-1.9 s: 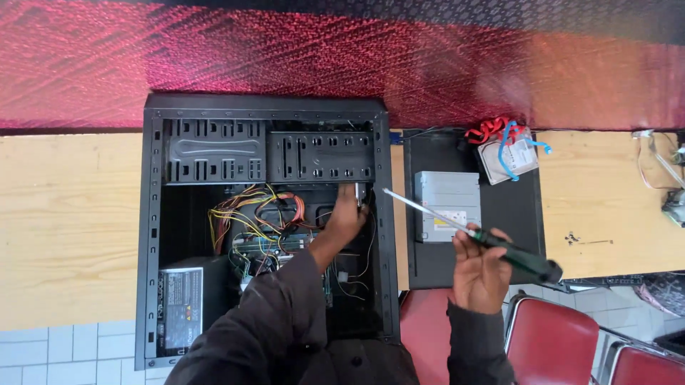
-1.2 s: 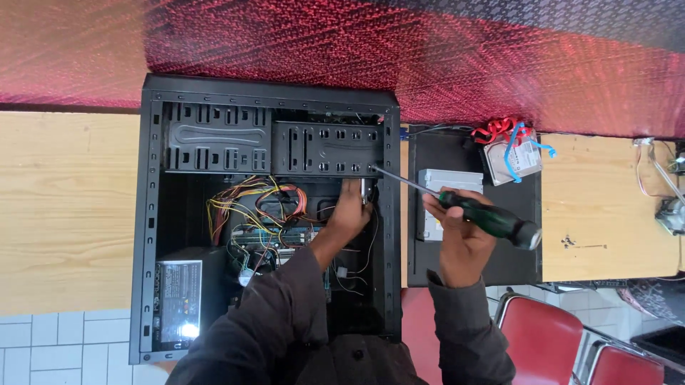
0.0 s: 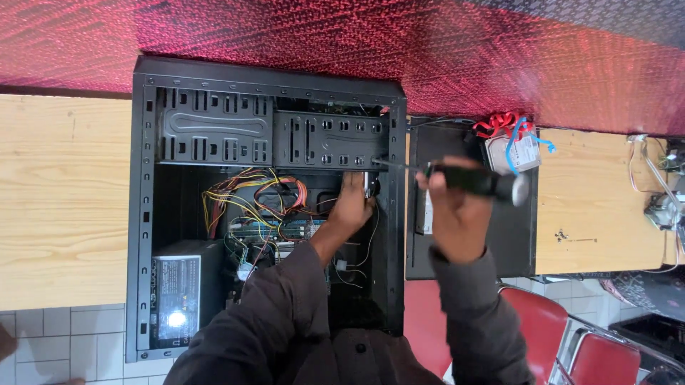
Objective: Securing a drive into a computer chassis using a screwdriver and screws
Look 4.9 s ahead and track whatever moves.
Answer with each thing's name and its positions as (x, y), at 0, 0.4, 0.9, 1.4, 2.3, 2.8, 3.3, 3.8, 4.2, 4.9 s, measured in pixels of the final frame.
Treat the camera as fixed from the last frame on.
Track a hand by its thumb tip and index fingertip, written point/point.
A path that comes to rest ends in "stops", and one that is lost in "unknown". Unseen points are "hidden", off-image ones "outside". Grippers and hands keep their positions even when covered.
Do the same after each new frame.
green and black screwdriver: (444, 174) (445, 128) (442, 132) (430, 152) (428, 146) (425, 143) (419, 145) (421, 143) (416, 137) (429, 142)
right hand: (438, 179)/(442, 164) (427, 131)/(496, 79) (461, 115)/(470, 63) (443, 139)/(471, 112) (435, 134)/(462, 104) (442, 140)/(462, 96) (440, 147)/(447, 101) (440, 136)/(453, 107) (445, 137)/(449, 102) (448, 137)/(483, 108)

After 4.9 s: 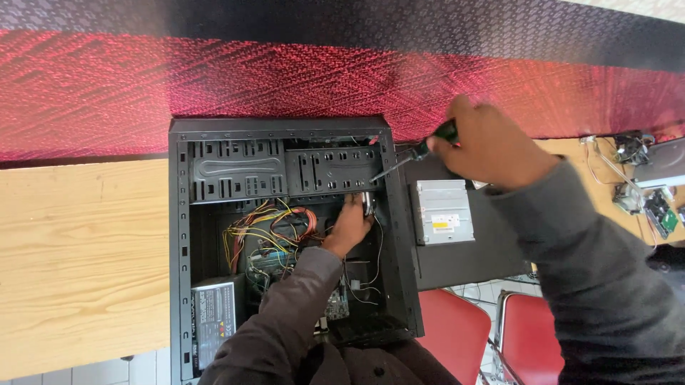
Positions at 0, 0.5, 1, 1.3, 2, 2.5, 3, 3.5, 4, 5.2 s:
green and black screwdriver: (417, 153) (414, 156) (415, 156) (414, 154) (420, 159) (405, 168) (414, 159) (454, 162) (533, 150) (528, 228)
silver Toshiba hard drive: hidden hidden hidden hidden hidden hidden hidden (480, 168) (480, 168) (494, 199)
left hand: (372, 216)/(360, 195) (373, 216)/(361, 195) (374, 217)/(362, 196) (374, 215)/(364, 196) (373, 217)/(363, 198) (374, 218)/(364, 197) (373, 216)/(363, 194) (375, 219)/(363, 196) (376, 219)/(366, 194) (362, 230)/(351, 201)
right hand: (431, 147)/(453, 123) (435, 157)/(439, 126) (437, 159)/(441, 125) (434, 148)/(445, 127) (442, 159)/(452, 148) (429, 159)/(422, 152) (428, 164)/(440, 149) (491, 67)/(522, 58) (500, 170)/(510, 178) (513, 217)/(500, 215)

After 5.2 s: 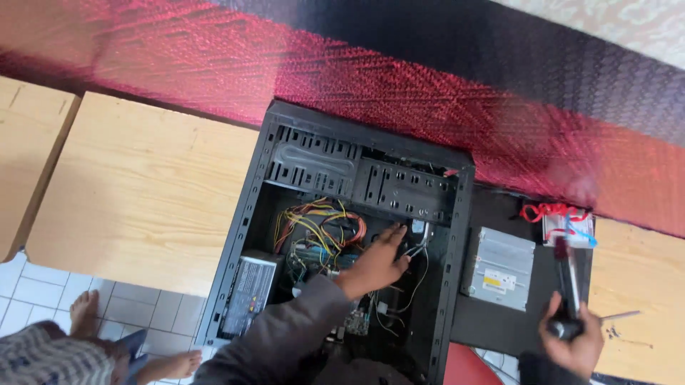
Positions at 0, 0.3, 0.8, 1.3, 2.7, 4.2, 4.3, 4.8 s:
green and black screwdriver: (594, 322) (522, 336) (569, 315) (521, 296) (429, 293) (502, 286) (502, 287) (493, 277)
silver Toshiba hard drive: (567, 280) (437, 317) (367, 316) (392, 279) (348, 277) (399, 252) (406, 252) (417, 238)
left hand: (408, 261)/(406, 227) (380, 318)/(396, 277) (361, 308)/(366, 276) (392, 310)/(390, 271) (375, 331)/(357, 220) (405, 269)/(394, 230) (408, 269)/(398, 231) (418, 254)/(385, 222)
right hand: (579, 303)/(563, 295) (461, 365)/(479, 359) (549, 316)/(542, 319) (492, 302)/(495, 310) (389, 314)/(403, 313) (460, 288)/(470, 294) (462, 290)/(471, 296) (459, 288)/(465, 289)

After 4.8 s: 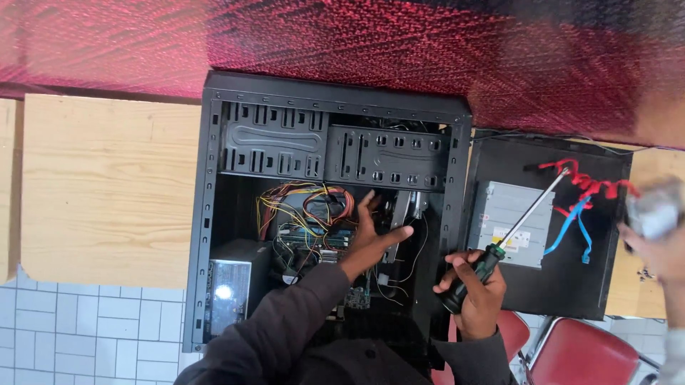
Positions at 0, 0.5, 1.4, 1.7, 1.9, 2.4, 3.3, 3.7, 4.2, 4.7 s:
green and black screwdriver: (499, 245) (500, 244) (499, 243) (501, 241) (500, 243) (499, 244) (499, 246) (498, 246) (419, 291) (461, 288)
silver Toshiba hard drive: (396, 222) (397, 211) (402, 198) (402, 198) (402, 198) (400, 202) (400, 206) (369, 257) (355, 297) (395, 312)
left hand: (407, 230)/(373, 192) (409, 216)/(377, 188) (411, 206)/(398, 192) (410, 207)/(400, 194) (410, 207)/(399, 193) (408, 219)/(389, 194) (410, 227)/(387, 200) (357, 287)/(352, 248) (375, 247)/(365, 229) (374, 304)/(379, 253)
right hand: (459, 260)/(467, 260) (461, 259)/(468, 260) (461, 258)/(467, 259) (461, 258)/(467, 258) (461, 257)/(467, 257) (462, 259)/(468, 259) (462, 257)/(468, 258) (457, 261)/(466, 262) (381, 354)/(386, 313) (387, 351)/(402, 294)

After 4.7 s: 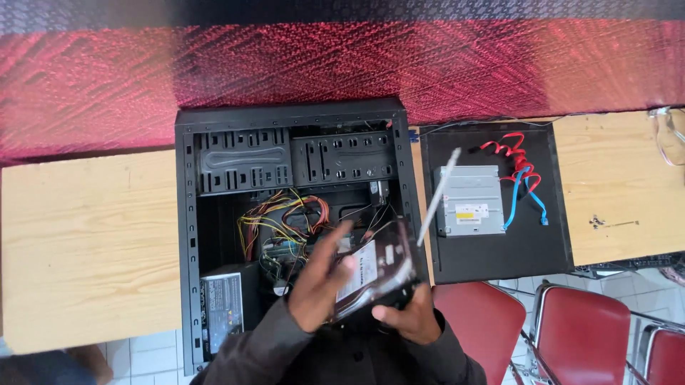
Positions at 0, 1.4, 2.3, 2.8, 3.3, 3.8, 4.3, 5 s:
green and black screwdriver: (422, 237) (452, 255) (452, 252) (453, 255) (450, 253) stops
silver Toshiba hard drive: (372, 273) (363, 219) (367, 215) (364, 209) (364, 199) (363, 198) (361, 195) (367, 192)
left hand: (351, 264)/(351, 231) (363, 243)/(347, 210) (369, 230)/(345, 203) (368, 218)/(344, 201) (368, 208)/(333, 191) (365, 206)/(357, 193) (362, 200)/(355, 192) (369, 196)/(356, 193)
right hand: (372, 306)/(377, 258) (405, 288)/(429, 282) (406, 286)/(428, 279) (408, 286)/(429, 278) stops

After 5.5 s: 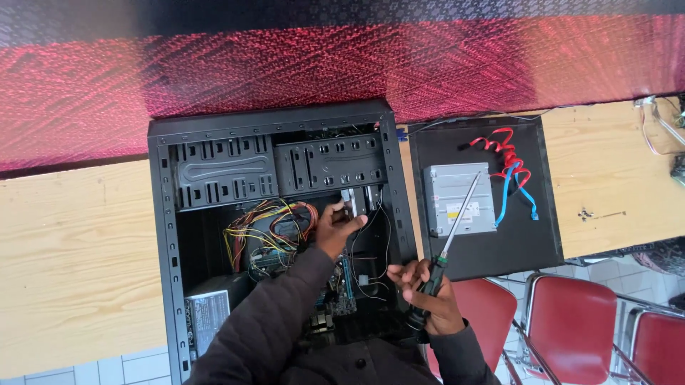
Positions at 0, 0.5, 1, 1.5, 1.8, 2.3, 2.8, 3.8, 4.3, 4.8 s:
green and black screwdriver: (442, 257) (444, 256) (444, 256) (445, 255) (512, 264) (603, 260) (614, 226) hidden hidden (639, 222)
left hand: (361, 218)/(347, 201) (356, 212)/(344, 195) (357, 206)/(344, 193) (359, 209)/(345, 193) (359, 210)/(348, 196) (355, 210)/(342, 194) (347, 217)/(334, 204) (203, 183)/(229, 166) unknown
right hand: (404, 292)/(425, 282) (405, 292)/(425, 282) (405, 292)/(425, 282) (406, 292)/(427, 281) (480, 276)/(489, 259) (568, 259)/(572, 257) (582, 234)/(594, 232) unknown

